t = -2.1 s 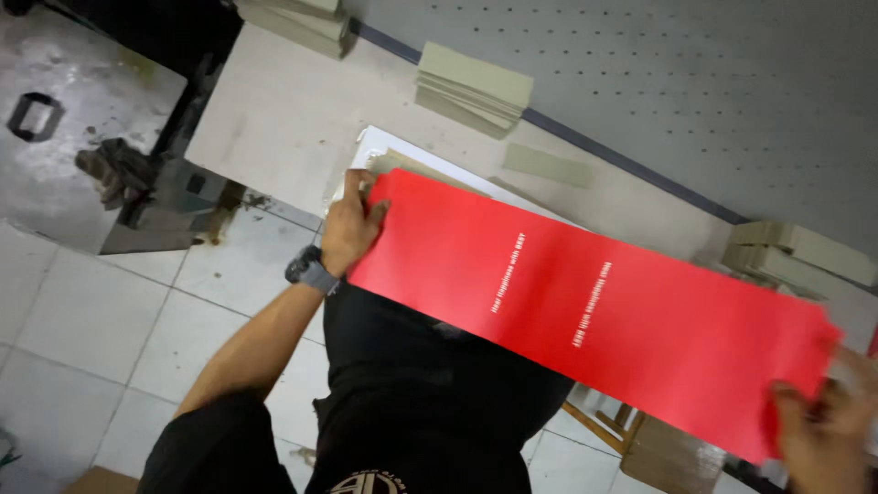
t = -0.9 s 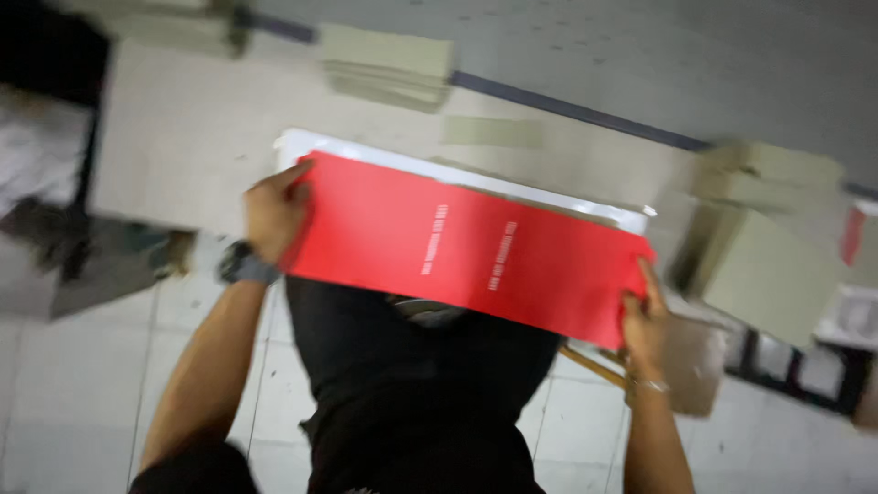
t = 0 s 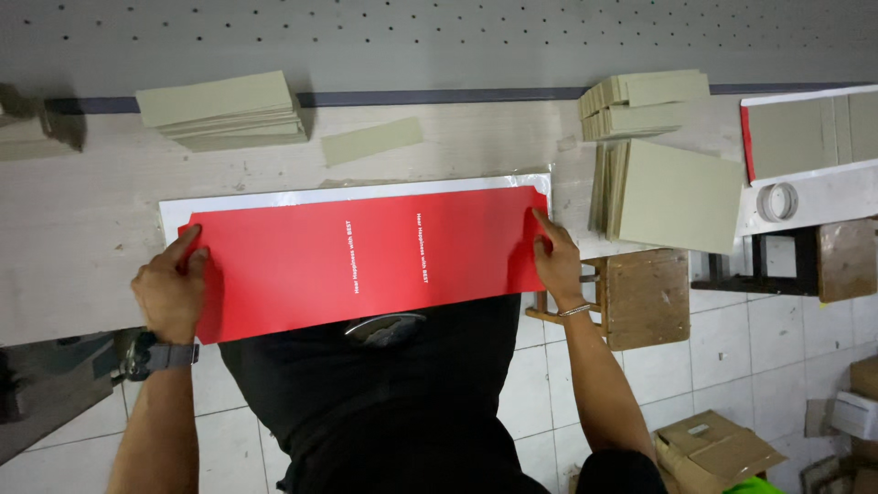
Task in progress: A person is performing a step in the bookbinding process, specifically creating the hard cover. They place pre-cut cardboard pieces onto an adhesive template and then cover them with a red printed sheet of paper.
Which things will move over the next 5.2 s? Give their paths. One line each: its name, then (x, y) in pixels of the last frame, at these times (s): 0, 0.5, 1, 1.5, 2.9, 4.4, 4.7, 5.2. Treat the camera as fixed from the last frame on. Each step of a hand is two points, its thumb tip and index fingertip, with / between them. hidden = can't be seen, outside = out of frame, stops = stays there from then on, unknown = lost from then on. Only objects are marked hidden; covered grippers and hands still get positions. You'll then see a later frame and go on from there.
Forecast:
red printed cover sheet: (377, 258) (378, 251) (381, 252) (381, 252) (383, 225) outside stops
narrow cardboard spine strip: hidden hidden hidden hidden hidden (381, 225) (367, 286) (359, 277)
narrow cardboard spine strip: (372, 140) (372, 140) (372, 140) (372, 140) (372, 140) (395, 218) (384, 273) (394, 268)
left hand: (201, 252)/(194, 228) (238, 239)/(194, 225) (246, 246)/(193, 227) (243, 247)/(198, 224) (157, 281)/(161, 278) (363, 259)/(337, 220) (382, 333)/(371, 277) (370, 319)/(365, 263)
right hand: (540, 242)/(536, 208) (490, 223)/(524, 189) (338, 244)/(355, 203) (406, 234)/(431, 197) (554, 231)/(554, 224) (403, 232)/(406, 235) (379, 288)/(395, 290) (392, 279)/(401, 291)

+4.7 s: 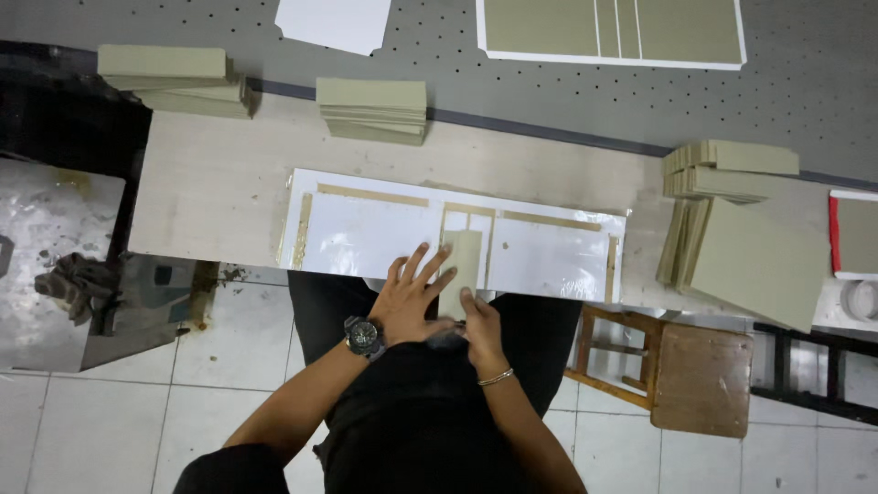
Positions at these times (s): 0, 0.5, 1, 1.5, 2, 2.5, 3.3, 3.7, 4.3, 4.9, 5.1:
narrow cardboard spine strip: (456, 274) (451, 264) (453, 256) (454, 255) (455, 258) (455, 248) stops
narrow cardboard spine strip: (466, 272) (477, 270) (478, 259) (478, 257) stops
large cardboard cover panel: hidden hidden hidden hidden hidden hidden hidden (748, 263) (566, 176) (364, 244) (367, 243)
large cardboard cover panel: (761, 263) (761, 263) (761, 263) (761, 263) (761, 263) (768, 263) (795, 268) outside (629, 312) (553, 259) (549, 256)
left hand: (456, 323)/(458, 270) (444, 311)/(454, 258) (442, 304)/(454, 251) (453, 272)/(452, 246) (474, 237)/(469, 224) (658, 247)/(671, 228) (725, 243)/(745, 212) (694, 291)/(713, 268) (530, 206)/(573, 200) (337, 288)/(366, 274) (341, 287)/(368, 274)
right hand: (459, 284)/(467, 295) (472, 280)/(472, 296) (475, 270)/(469, 296) (472, 269)/(466, 295) (512, 302)/(500, 311) (743, 313)/(756, 274) (829, 319)/(816, 291) outside (610, 339)/(596, 325) (540, 290)/(518, 268) (542, 294)/(515, 266)

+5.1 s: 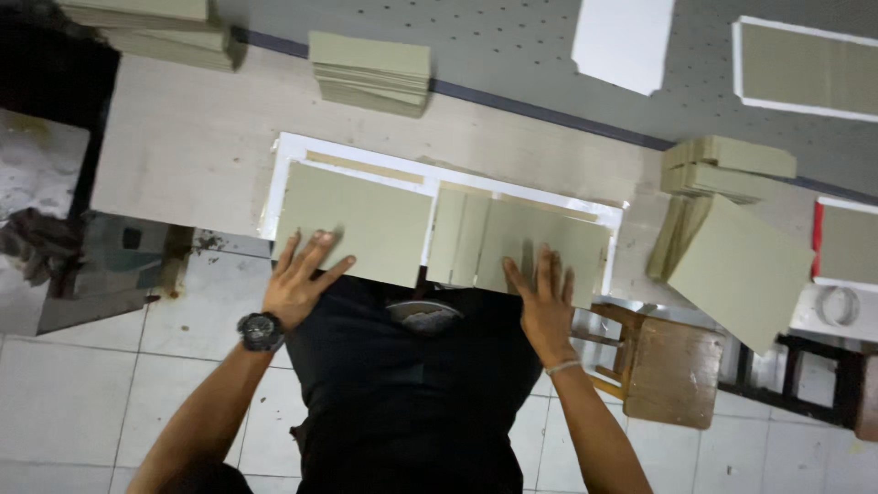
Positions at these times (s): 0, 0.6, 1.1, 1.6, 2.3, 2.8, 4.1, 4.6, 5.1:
red printed cover sheet: hidden hidden hidden hidden hidden outside hidden (737, 79) (501, 247)
left hand: (323, 270)/(354, 258) (336, 260)/(363, 248) (363, 250)/(378, 233) (414, 209)/(416, 186) (417, 204)/(414, 183) (403, 191)/(397, 174) (401, 202)/(406, 168) (496, 125)/(459, 119) (310, 205)/(300, 193)
right hand: (532, 290)/(507, 259) (408, 243)/(428, 207) (496, 238)/(517, 207) (495, 243)/(515, 215) (490, 204)/(523, 166) (445, 20)/outside unknown

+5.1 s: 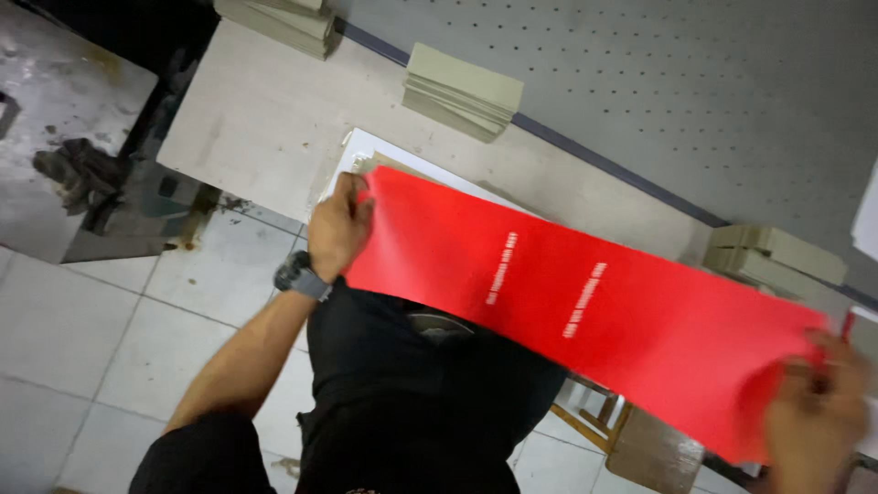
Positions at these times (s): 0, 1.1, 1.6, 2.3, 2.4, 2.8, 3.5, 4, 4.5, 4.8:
red printed cover sheet: (556, 291) (499, 269) (496, 267) (501, 267) (502, 270) (502, 270) (502, 270) (502, 270) (501, 269) (552, 240)
left hand: (368, 203)/(362, 189) (350, 177)/(367, 163) (351, 181)/(363, 161) (405, 203)/(373, 166) (406, 204)/(374, 165) (405, 207)/(374, 164) (401, 206)/(375, 159) (399, 213)/(386, 167) (359, 262)/(387, 242) (373, 172)/(381, 161)
right hand: (804, 365)/(809, 335) (654, 316)/(662, 296) (643, 308)/(648, 290) (584, 270)/(629, 270) (492, 247)/(545, 229) (476, 252)/(522, 228) (461, 242)/(504, 216) (464, 252)/(511, 221) (594, 353)/(596, 332) (695, 324)/(716, 316)

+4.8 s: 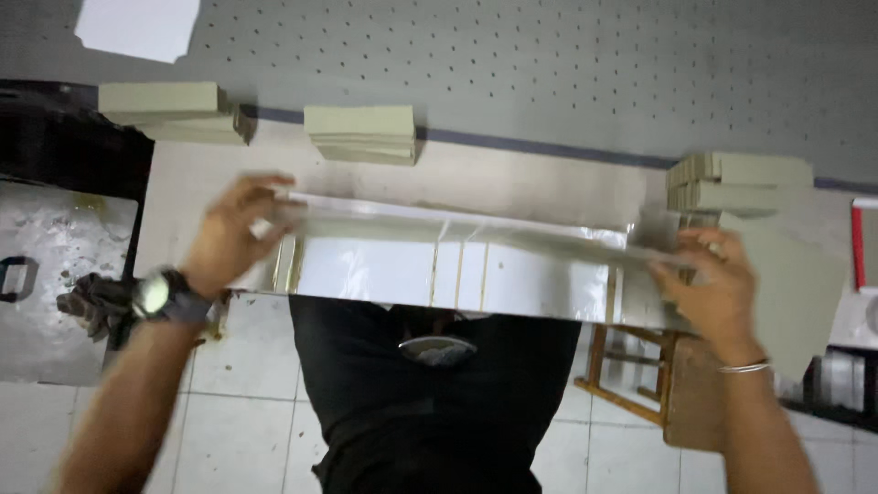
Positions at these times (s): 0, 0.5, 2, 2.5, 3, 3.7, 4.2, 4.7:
red printed cover sheet: (473, 231) (503, 27) (752, 71) stops
narrow cardboard spine strip: hidden (503, 28) (751, 67) stops
narrow cardboard spine strip: hidden (521, 39) (773, 77) stops
large cardboard cover panel: hidden outside (530, 42) stops
large cardboard cover panel: hidden (588, 64) (829, 101) stops
narrow cardboard spine strip: hidden hidden (451, 286) (451, 285) (453, 274) (457, 261) stops
narrow cardboard spine strip: hidden hidden (484, 292) (477, 284) (479, 274) (481, 270) stops
large cardboard cover panel: (782, 288) (782, 288) (782, 288) (782, 288) (782, 288) (782, 288) (783, 281) (825, 459)
left hand: (295, 222)/(297, 211) outside (447, 278)/(440, 283) (462, 295)/(459, 249) (457, 282)/(457, 236) (537, 279)/(555, 236) (706, 283)/(744, 257) (732, 308)/(752, 292)
right hand: (654, 265)/(671, 250) (645, 34)/(668, 7) (486, 316)/(482, 323) (467, 306)/(476, 326) (473, 269)/(480, 243) (622, 299)/(661, 275) (805, 367)/(836, 334) (794, 485)/(798, 488)

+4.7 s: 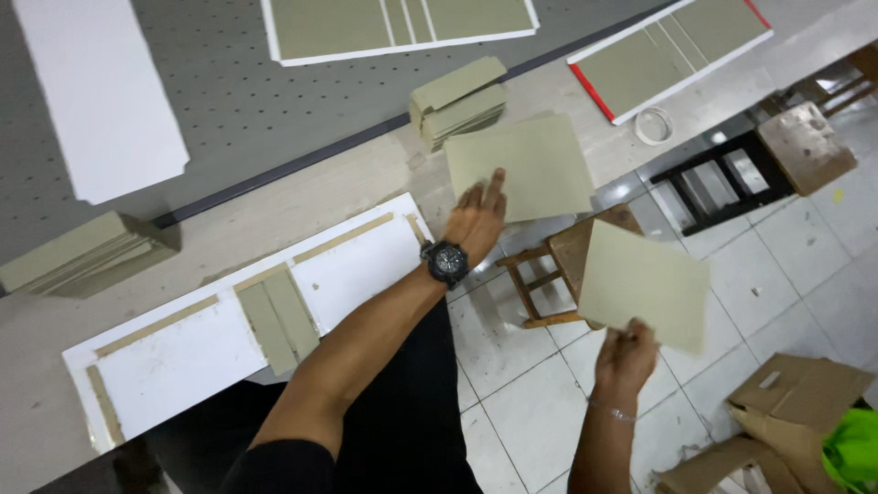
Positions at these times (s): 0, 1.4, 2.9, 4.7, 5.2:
red printed cover sheet: (103, 89) (103, 89) (103, 89) (63, 98) (305, 129)
large cardboard cover panel: (521, 170) (165, 383) (90, 387) (53, 417) (53, 417)
large cardboard cover panel: (645, 285) (353, 278) (341, 280) (305, 297) (305, 297)
left hand: (501, 216)/(502, 195) (249, 398)/(241, 390) (204, 333)/(190, 321) (201, 338)/(160, 318) (208, 269)/(214, 275)
right hand: (634, 322)/(639, 322) (370, 329)/(384, 336) (308, 291)/(308, 258) (200, 46)/outside unknown

